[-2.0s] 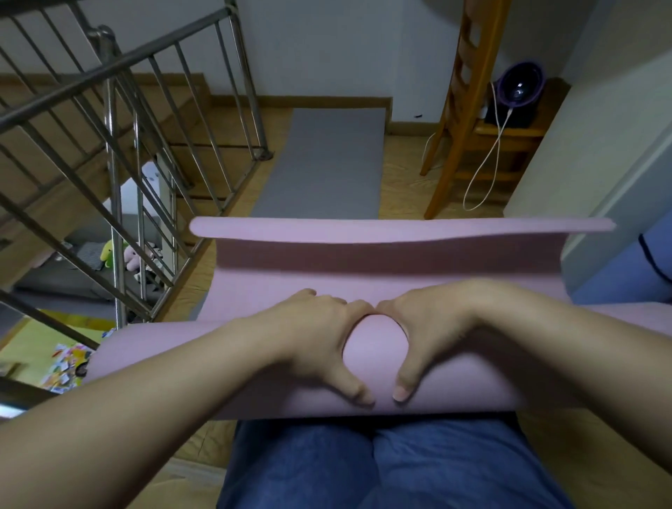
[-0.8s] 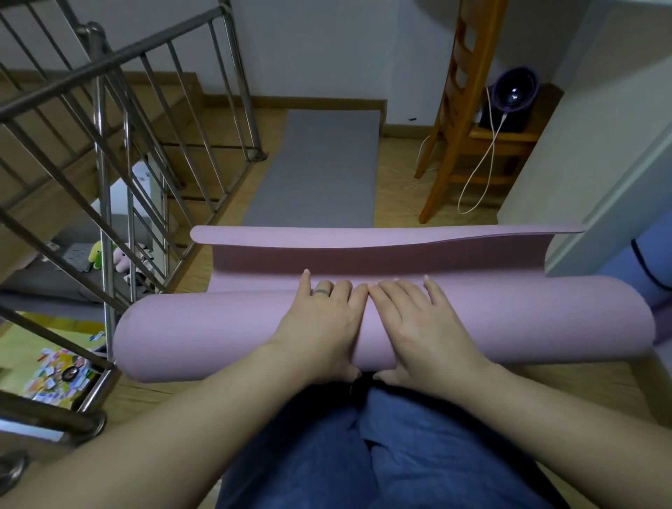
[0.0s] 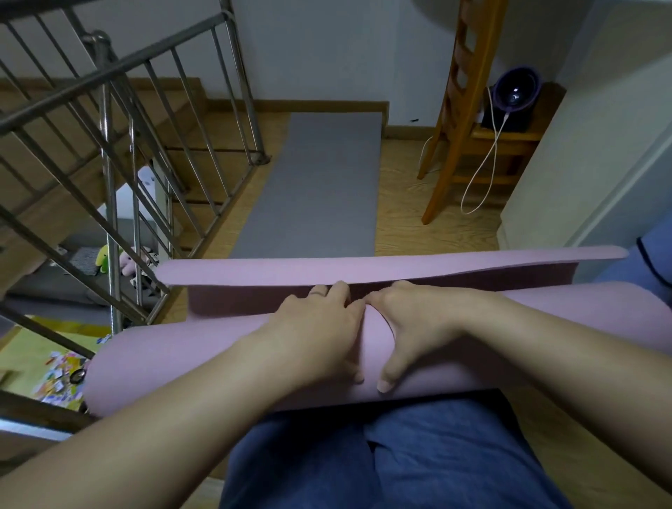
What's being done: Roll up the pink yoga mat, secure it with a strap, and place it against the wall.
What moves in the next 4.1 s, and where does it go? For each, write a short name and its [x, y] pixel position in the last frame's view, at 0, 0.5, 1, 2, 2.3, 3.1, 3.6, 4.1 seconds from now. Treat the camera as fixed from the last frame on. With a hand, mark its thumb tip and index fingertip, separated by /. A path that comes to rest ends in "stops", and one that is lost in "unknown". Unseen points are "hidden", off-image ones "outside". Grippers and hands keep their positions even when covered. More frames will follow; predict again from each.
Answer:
pink yoga mat: [378, 341] [373, 321] [367, 309] [367, 326] [365, 310] [346, 297] [366, 257] [429, 88]
left hand: [365, 372]/[367, 299] [358, 302]/[351, 280] [352, 351]/[351, 266] [355, 337]/[338, 285] [357, 339]/[342, 269] [373, 280]/[340, 259] [374, 233]/[357, 200] [388, 27]/[388, 72]
right hand: [377, 389]/[361, 315] [363, 325]/[368, 283] [382, 354]/[360, 270] [374, 355]/[369, 284] [367, 339]/[362, 260] [479, 264]/[499, 285] [448, 206]/[428, 227] [415, 119]/[457, 94]

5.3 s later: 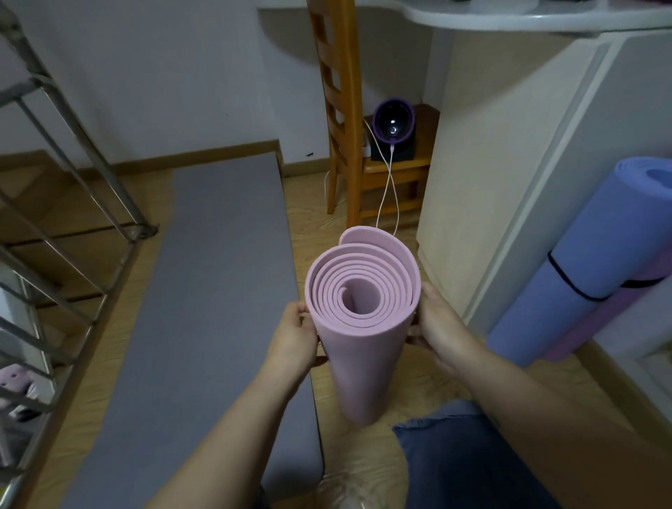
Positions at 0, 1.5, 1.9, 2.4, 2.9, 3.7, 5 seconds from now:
pink yoga mat: [362, 331] [370, 331] [387, 344] [373, 347] [363, 326] [368, 330] hidden
left hand: [314, 307]/[325, 303] [360, 297]/[360, 318] [369, 345]/[366, 347] [367, 314]/[358, 319] [360, 275]/[345, 224] [366, 278]/[362, 253] unknown
right hand: [403, 275]/[391, 277] [367, 304]/[368, 301] [381, 342]/[380, 327] [365, 328]/[366, 319] [356, 300]/[355, 295] [373, 299]/[365, 301] unknown

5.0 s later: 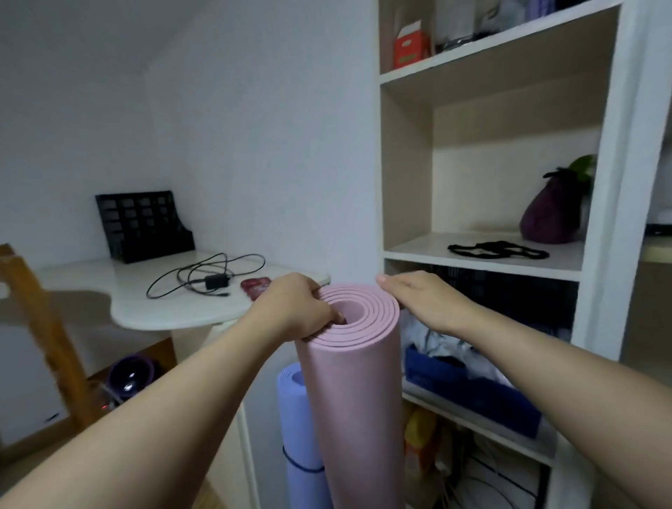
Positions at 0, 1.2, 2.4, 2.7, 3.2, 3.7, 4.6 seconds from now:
pink yoga mat: [355, 394] [390, 333] [294, 386] outside outside outside outside
black elastic strap: [481, 250] [472, 248] [318, 282] [149, 453] outside outside outside
left hand: [345, 314]/[324, 315] [384, 274]/[371, 276] [268, 324]/[253, 322] [132, 481]/[122, 457] outside outside outside
right hand: [375, 276]/[386, 307] [490, 258]/[478, 251] [288, 271]/[289, 274] [164, 405]/[135, 430] outside outside outside

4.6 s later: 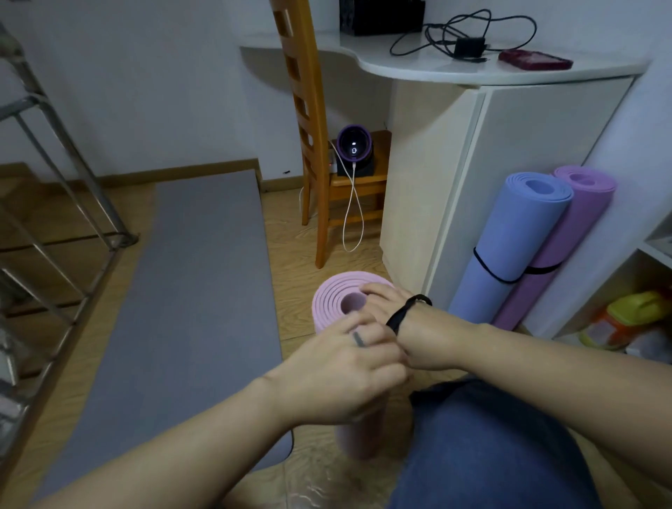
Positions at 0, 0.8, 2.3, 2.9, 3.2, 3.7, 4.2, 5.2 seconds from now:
pink yoga mat: [355, 341] [356, 361] [348, 353] [338, 359] [332, 365] [329, 368] [326, 389] [346, 350]
black elastic strap: [404, 312] [372, 327] [345, 358] [361, 332] [350, 344] [331, 363] [327, 395] [342, 362]
left hand: [385, 366]/[391, 368] [349, 388]/[349, 386] [298, 310]/[294, 293] [354, 325]/[329, 304] [347, 328]/[312, 324] [342, 297]/[309, 294] [340, 283]/[304, 283] [300, 304]/[310, 324]
right hand: [373, 343]/[359, 315] [367, 363]/[351, 318] [360, 351]/[349, 310] [366, 314]/[365, 319] [355, 323]/[354, 327] [366, 347]/[365, 352] [371, 345]/[372, 341] [355, 297]/[387, 247]

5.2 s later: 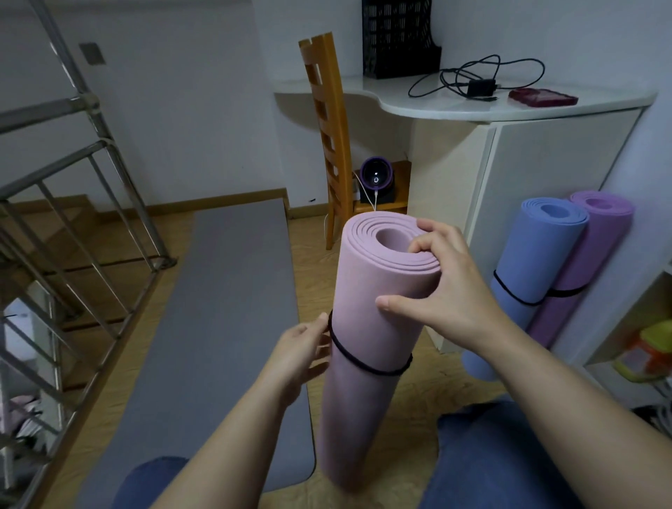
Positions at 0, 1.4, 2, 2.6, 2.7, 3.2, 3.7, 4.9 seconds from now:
pink yoga mat: [370, 346] [382, 365] [382, 354] [394, 346] [398, 345] [420, 346] [509, 345] [581, 331]
black elastic strap: [365, 367] [380, 416] [383, 412] [396, 406] [400, 409] [584, 339] stops
left hand: [329, 312]/[338, 330] [368, 317]/[364, 245] [389, 320]/[369, 261] [396, 322]/[373, 262] [399, 326]/[377, 267] [457, 314]/[435, 262] [565, 297]/[550, 264] [612, 252]/[599, 268]
right hand: [377, 302]/[404, 259] [358, 302]/[382, 265] [418, 358]/[411, 366] [430, 369]/[430, 381] [434, 372]/[436, 385] [473, 286]/[472, 239] [564, 314]/[552, 275] [624, 278]/[619, 249]

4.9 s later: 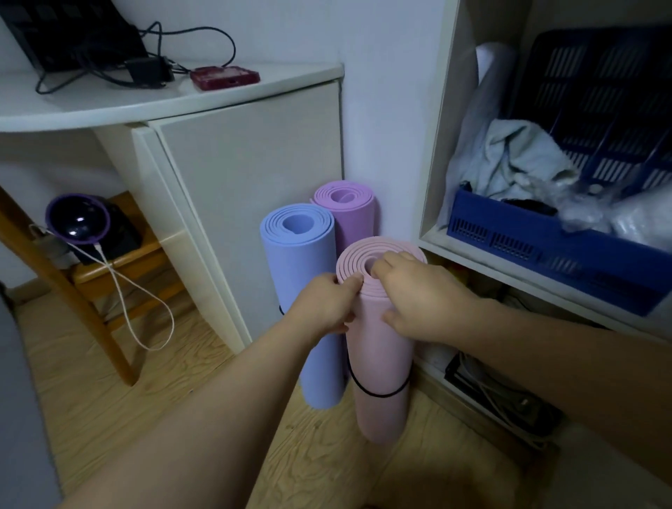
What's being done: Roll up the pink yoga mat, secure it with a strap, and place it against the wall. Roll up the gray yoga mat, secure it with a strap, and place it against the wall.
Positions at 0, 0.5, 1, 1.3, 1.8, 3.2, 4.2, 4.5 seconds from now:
pink yoga mat: [380, 341] [391, 307] [387, 304] [386, 313] [386, 313] hidden hidden hidden
gray yoga mat: [21, 430] [21, 430] [21, 430] [21, 430] [21, 430] outside outside hidden
left hand: [361, 270]/[359, 290] [384, 259]/[385, 248] [363, 256]/[356, 240] [291, 279]/[299, 267] outside outside unknown
right hand: [382, 300]/[367, 262] [409, 261]/[394, 227] [392, 255]/[374, 224] [316, 288]/[306, 273] outside outside unknown

